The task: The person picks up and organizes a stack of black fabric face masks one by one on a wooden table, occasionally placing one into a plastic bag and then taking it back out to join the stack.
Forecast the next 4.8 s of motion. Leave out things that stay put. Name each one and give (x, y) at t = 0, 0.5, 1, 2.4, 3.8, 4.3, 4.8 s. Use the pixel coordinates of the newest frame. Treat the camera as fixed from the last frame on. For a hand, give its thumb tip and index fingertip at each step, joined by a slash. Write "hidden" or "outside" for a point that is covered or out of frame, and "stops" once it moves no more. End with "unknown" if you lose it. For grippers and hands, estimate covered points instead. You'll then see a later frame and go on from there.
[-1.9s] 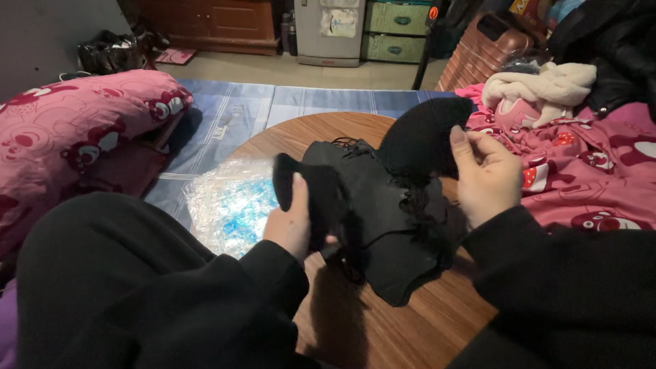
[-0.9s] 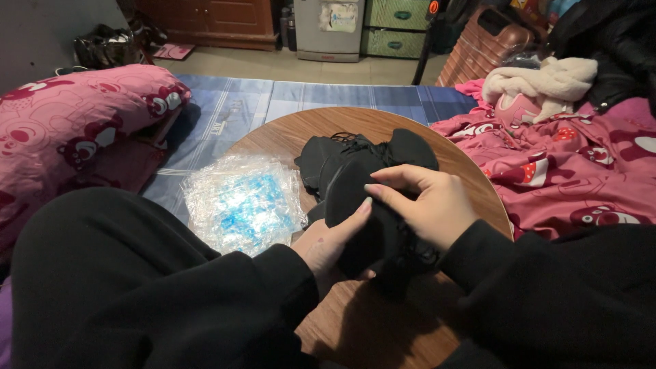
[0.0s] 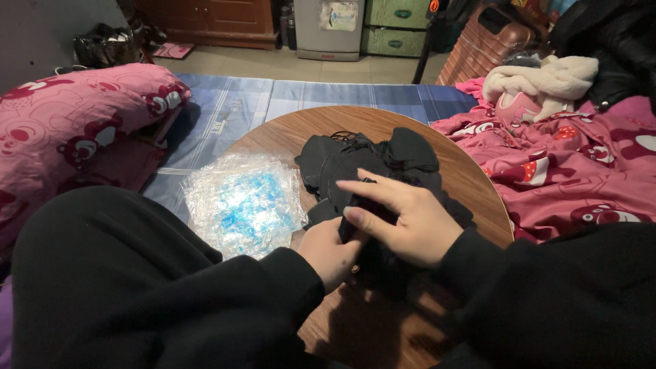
stack of black face masks: (367, 220) (367, 221) (331, 187) (307, 187) (359, 221) (365, 222) (365, 222)
black fabric face mask: hidden hidden hidden (372, 189) (370, 208) (369, 217) hidden
left hand: (372, 238)/(363, 251) (365, 220)/(357, 256) (325, 174)/(327, 205) (297, 163)/(304, 199) (383, 189)/(368, 215) (387, 203)/(376, 224) (388, 205)/(377, 228)
right hand: (351, 211)/(344, 179) (348, 219)/(337, 176) (381, 217)/(376, 198) (380, 222)/(367, 210) (375, 190)/(378, 170) (372, 194)/(373, 176) (370, 197)/(373, 179)

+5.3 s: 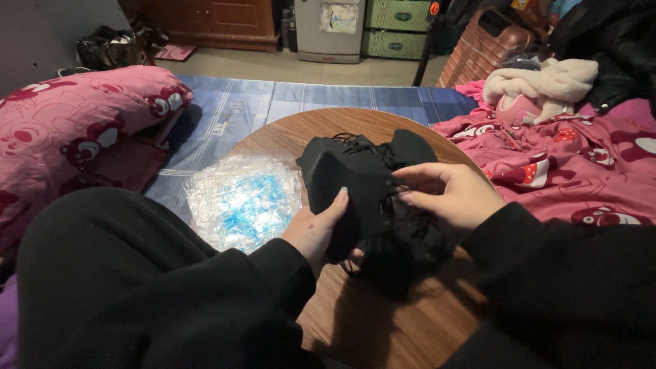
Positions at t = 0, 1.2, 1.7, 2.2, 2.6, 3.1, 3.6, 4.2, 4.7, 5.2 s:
stack of black face masks: (346, 200) (338, 190) (297, 174) (282, 186) (312, 192) (356, 217) (366, 218) (362, 208) (371, 222) (359, 209)
black fabric face mask: hidden hidden (367, 195) (375, 202) (414, 149) (380, 199) (371, 213) hidden hidden hidden
left hand: (353, 190)/(349, 205) (337, 184)/(327, 210) (294, 156)/(298, 189) (284, 152)/(286, 192) (320, 159)/(309, 200) (367, 167)/(362, 211) (389, 191)/(380, 219) (383, 221)/(372, 242) (371, 229)/(359, 253) (358, 195)/(348, 218)
right hand: (403, 200)/(396, 174) (383, 218)/(374, 188) (369, 254)/(362, 243) (393, 211)/(382, 199) (437, 148)/(471, 117) (391, 183)/(395, 162) (380, 189)/(378, 171) (371, 199)/(372, 152) (357, 218)/(350, 188) (389, 236)/(385, 197)

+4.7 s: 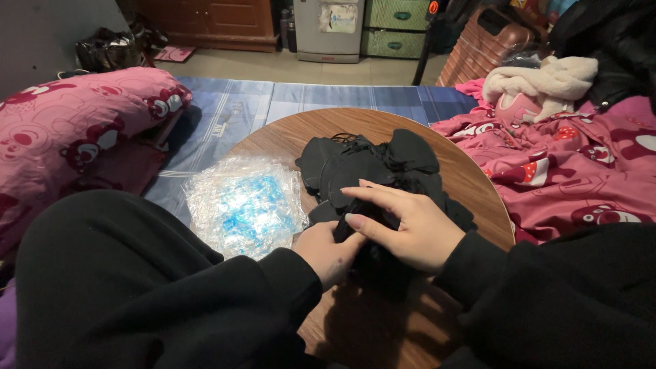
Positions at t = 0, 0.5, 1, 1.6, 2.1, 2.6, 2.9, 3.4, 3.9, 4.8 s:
stack of black face masks: (369, 223) (357, 211) (370, 221) (383, 190) (378, 195) (375, 207) (358, 243) (382, 198) (394, 196) (394, 213)
clear plastic bag with blue print: (246, 206) (246, 206) (246, 206) (246, 206) (246, 203) (249, 200) (271, 202) (330, 209) (335, 203) (335, 201)
left hand: (369, 231)/(358, 255) (356, 197)/(347, 220) (382, 210)/(368, 231) (323, 200)/(296, 207) (277, 241)/(275, 233) (284, 229)/(276, 232) (336, 226)/(326, 207) (340, 203)/(343, 175) (306, 183)/(279, 159) (280, 163)/(280, 167)
right hand: (354, 220)/(347, 190) (388, 237)/(383, 199) (384, 212)/(376, 185) (398, 170)/(387, 176) (394, 180)/(383, 180) (391, 192)/(386, 203) (365, 200)/(360, 219) (403, 164)/(384, 181) (406, 163)/(394, 179) (404, 184)/(404, 197)

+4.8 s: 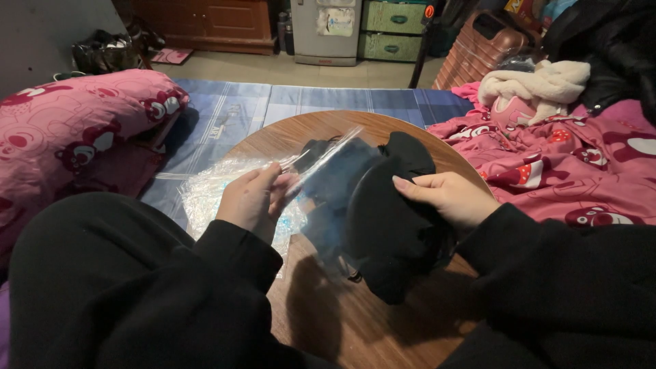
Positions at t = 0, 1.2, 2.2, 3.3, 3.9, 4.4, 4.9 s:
stack of black face masks: (392, 213) (392, 207) (384, 220) (379, 209) (379, 206) (377, 216) (367, 206)
clear plastic bag with blue print: (333, 200) (309, 147) (350, 172) (360, 183) (378, 195) (394, 215) (372, 200)
left hand: (278, 163)/(278, 167) (282, 146)/(300, 140) (358, 207)/(370, 169) (395, 243)/(410, 202) (425, 278)/(423, 210) (334, 192)/(330, 217) (343, 181)/(336, 204)
right hand: (401, 184)/(401, 197) (406, 194)/(396, 183) (393, 198)/(387, 202) (391, 201)/(380, 192) (382, 204)/(381, 200) (378, 206)/(386, 203) (410, 176)/(394, 183)

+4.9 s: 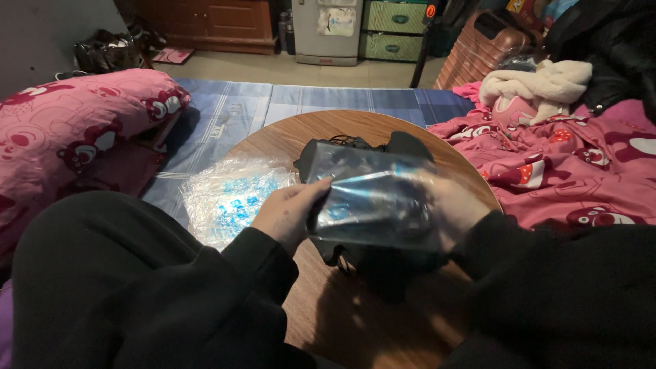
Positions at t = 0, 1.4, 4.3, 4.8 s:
left hand: (345, 180)/(338, 203) (360, 186)/(346, 196) (378, 296)/(348, 305) (369, 295)/(338, 304)
right hand: (412, 175)/(396, 182) (402, 184)/(396, 186) unknown

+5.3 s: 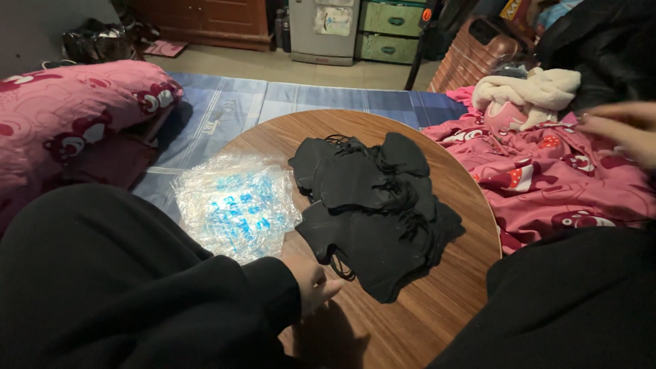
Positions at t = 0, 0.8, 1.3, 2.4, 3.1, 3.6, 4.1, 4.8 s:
black fabric face mask: (352, 182) (343, 185) (367, 165) (305, 191) (302, 189) (301, 189) (300, 189) (285, 183)
black fabric face mask: (377, 254) (377, 254) (377, 254) (377, 254) (377, 254) (377, 254) (358, 236) (401, 193)
left hand: (336, 287)/(308, 299) (341, 287)/(318, 294) (326, 193)/(335, 223) (290, 173)/(301, 184) (287, 178)/(311, 190) (287, 180)/(309, 191) (290, 172)/(299, 187) (269, 171)/(276, 182)

